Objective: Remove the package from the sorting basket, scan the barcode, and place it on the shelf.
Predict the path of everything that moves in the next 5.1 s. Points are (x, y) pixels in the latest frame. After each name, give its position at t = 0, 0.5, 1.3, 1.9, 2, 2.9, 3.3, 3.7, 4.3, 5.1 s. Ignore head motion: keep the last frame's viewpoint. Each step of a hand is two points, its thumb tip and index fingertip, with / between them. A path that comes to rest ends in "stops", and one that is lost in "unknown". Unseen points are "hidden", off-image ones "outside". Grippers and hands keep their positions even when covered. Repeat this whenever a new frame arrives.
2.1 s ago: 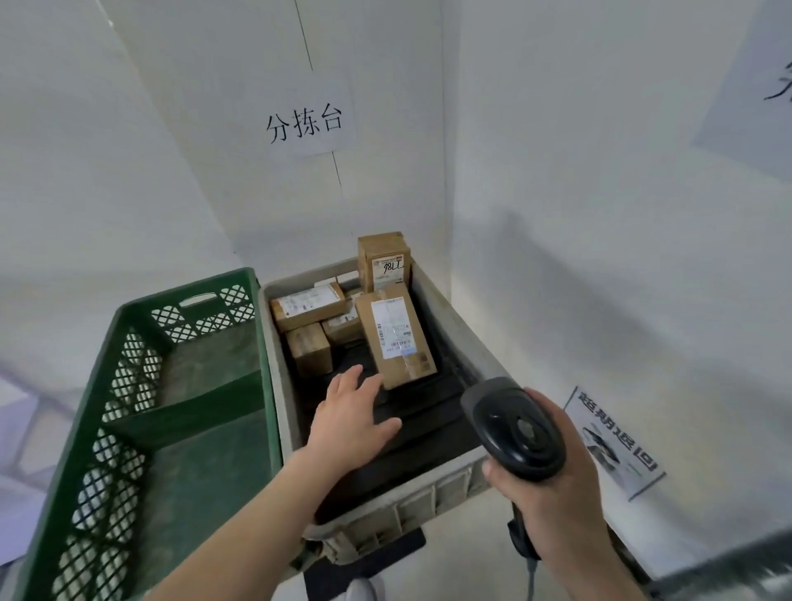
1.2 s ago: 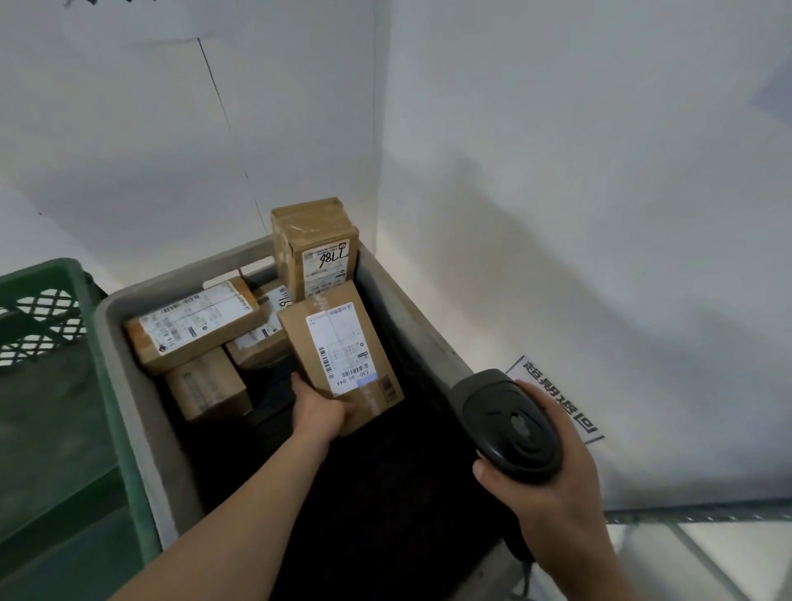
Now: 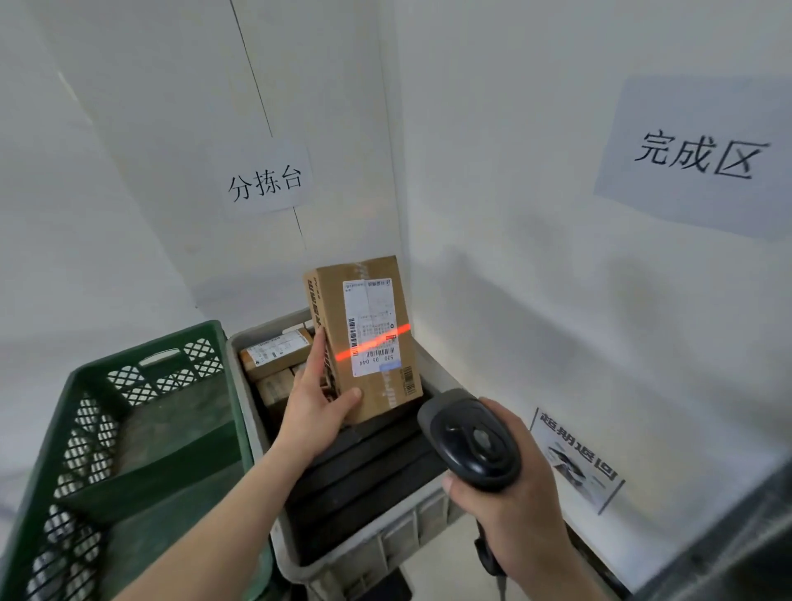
black handheld barcode scanner: (471, 442) (436, 513) outside hidden hidden hidden hidden hidden hidden hidden
cardboard package with white and blue label: (366, 338) (341, 352) outside hidden hidden hidden hidden hidden hidden hidden
left hand: (355, 388)/(315, 321) (343, 406)/(291, 333) outside/(522, 525) unknown
right hand: (446, 496)/(463, 416) (401, 567)/(423, 478) outside unknown

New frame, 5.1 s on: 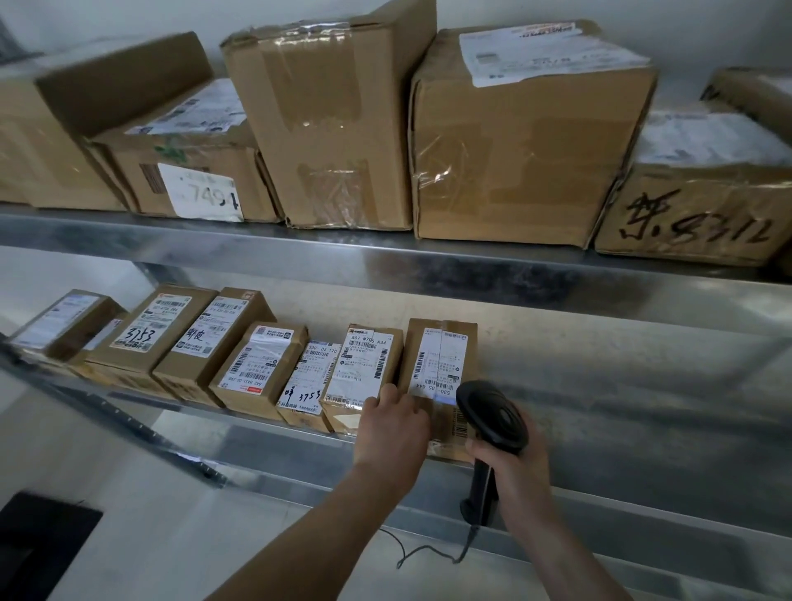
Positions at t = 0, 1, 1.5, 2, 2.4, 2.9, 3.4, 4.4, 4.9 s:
black handheld barcode scanner: (493, 419) (127, 511) outside outside outside outside outside outside outside
cardboard package with white and blue label: (438, 382) (196, 493) hidden hidden hidden hidden hidden hidden hidden
left hand: (404, 433)/(412, 419) (77, 514)/(64, 438) outside outside outside outside outside outside outside
right hand: (463, 450)/(480, 406) (121, 551)/(88, 487) outside outside outside outside outside outside outside

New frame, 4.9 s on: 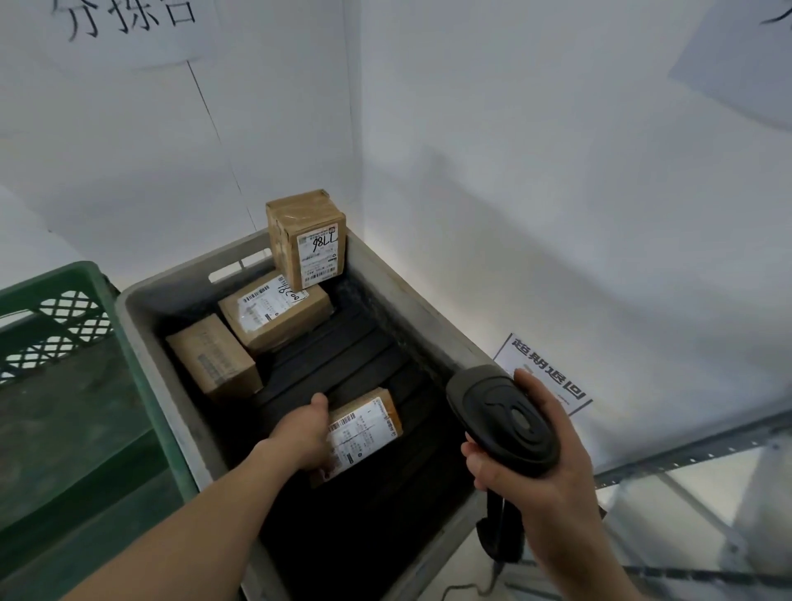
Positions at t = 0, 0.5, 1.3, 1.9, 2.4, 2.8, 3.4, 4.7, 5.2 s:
black handheld barcode scanner: (504, 421) (517, 473) outside outside hidden hidden hidden hidden hidden
slim cardboard package with orange tape: (356, 434) (370, 381) (414, 456) (421, 549) (487, 581) outside outside hidden hidden
left hand: (333, 464)/(322, 417) (333, 407)/(351, 351) (350, 495)/(392, 407) (325, 594)/(398, 498) outside/(467, 525) outside unknown
right hand: (469, 470)/(511, 377) (491, 552)/(514, 420) outside outside unknown

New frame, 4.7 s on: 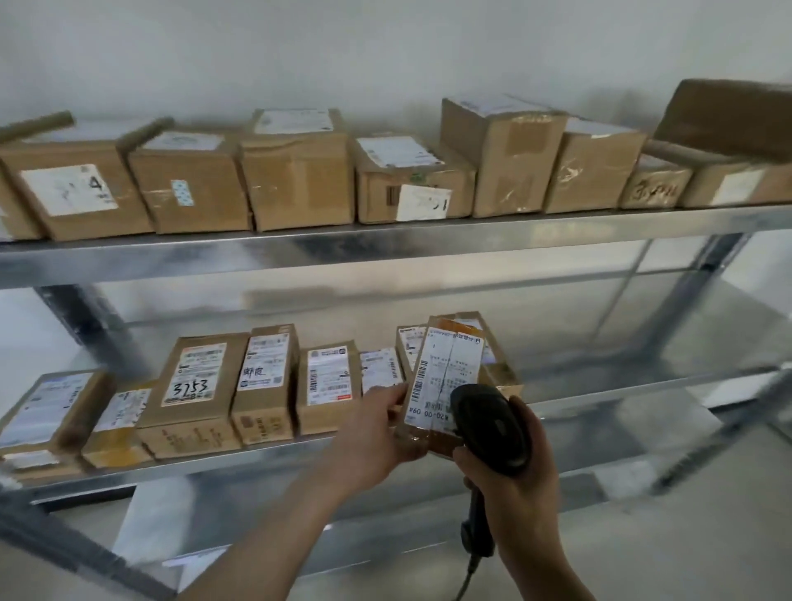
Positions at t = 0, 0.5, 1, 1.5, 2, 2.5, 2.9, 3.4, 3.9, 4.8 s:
black handheld barcode scanner: (490, 430) (576, 401) (613, 360) (585, 357) (570, 352) (580, 350) (570, 357) (420, 425) (79, 532) outside
slim cardboard package with orange tape: (442, 382) (524, 367) (554, 347) (540, 359) (527, 358) (527, 357) (523, 350) (523, 350) hidden hidden
left hand: (430, 450)/(434, 392) (513, 415)/(513, 369) (554, 384)/(557, 349) (538, 381)/(537, 362) (533, 392)/(526, 375) (528, 393)/(524, 379) (508, 393)/(494, 356) (301, 508)/(257, 459) outside outside
right hand: (455, 459)/(489, 400) (546, 425)/(576, 378) (583, 378)/(604, 346) (572, 380)/(576, 345) (560, 371)/(560, 342) (566, 373)/(570, 339) (557, 384)/(561, 332) (399, 480)/(410, 380) outside/(55, 492) outside

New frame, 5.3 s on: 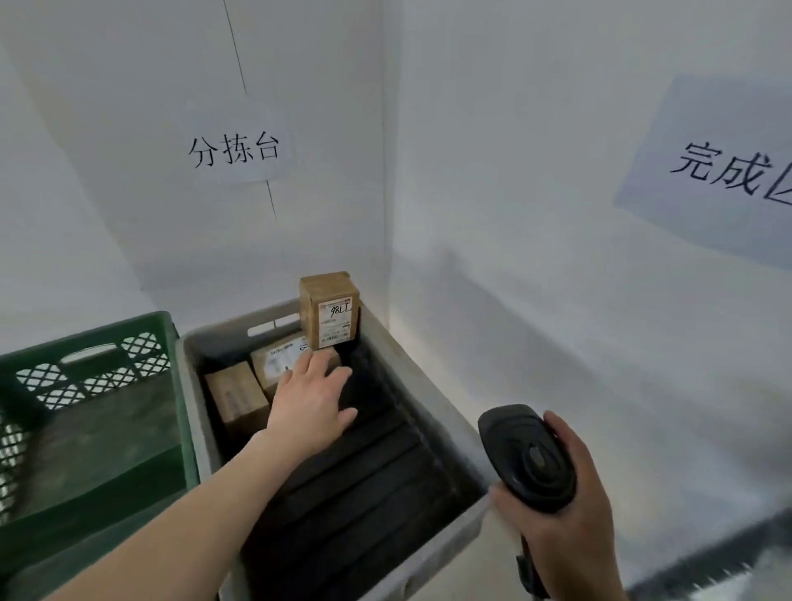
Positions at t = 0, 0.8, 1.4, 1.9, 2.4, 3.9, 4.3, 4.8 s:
black handheld barcode scanner: (527, 459) (459, 384) (445, 384) (471, 406) (599, 569) hidden hidden hidden
small cardboard box marked 7786: (329, 310) (334, 305) (331, 312) (349, 323) (411, 377) outside outside hidden
left hand: (356, 406)/(351, 364) (335, 317)/(337, 289) (324, 322)/(327, 297) (342, 339)/(344, 303) (392, 398)/(362, 343) outside unknown
right hand: (490, 499)/(535, 420) (427, 416)/(469, 356) (415, 417)/(455, 358) (435, 436)/(483, 373) outside/(609, 511) unknown

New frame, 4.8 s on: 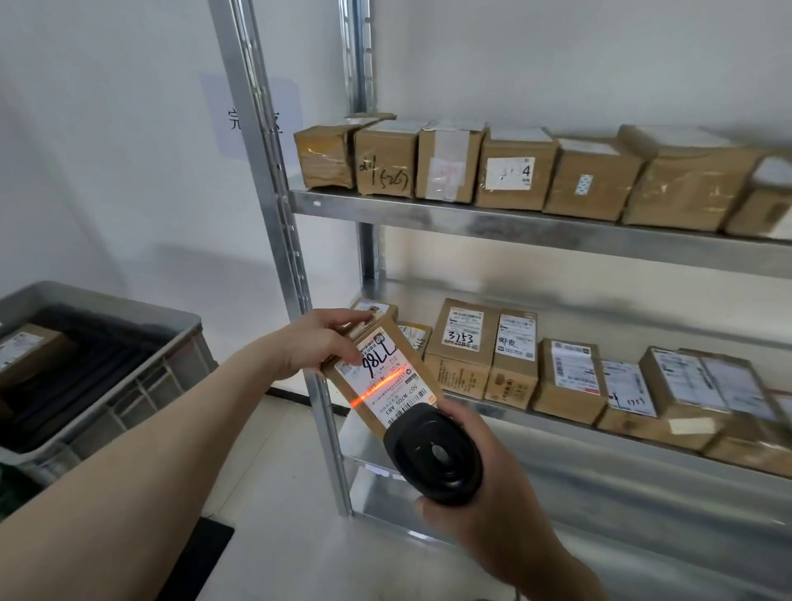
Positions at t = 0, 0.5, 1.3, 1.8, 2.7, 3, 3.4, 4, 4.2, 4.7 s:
black handheld barcode scanner: (433, 455) (468, 455) (784, 511) outside outside outside outside outside outside outside
small cardboard box marked 7786: (382, 378) (419, 373) (660, 396) outside outside outside outside outside outside outside
left hand: (359, 362)/(372, 319) (404, 356)/(428, 316) (611, 402)/(603, 368) outside outside outside outside outside outside outside
right hand: (415, 514)/(425, 408) (446, 501)/(458, 410) (720, 530)/outside outside outside outside outside outside outside outside

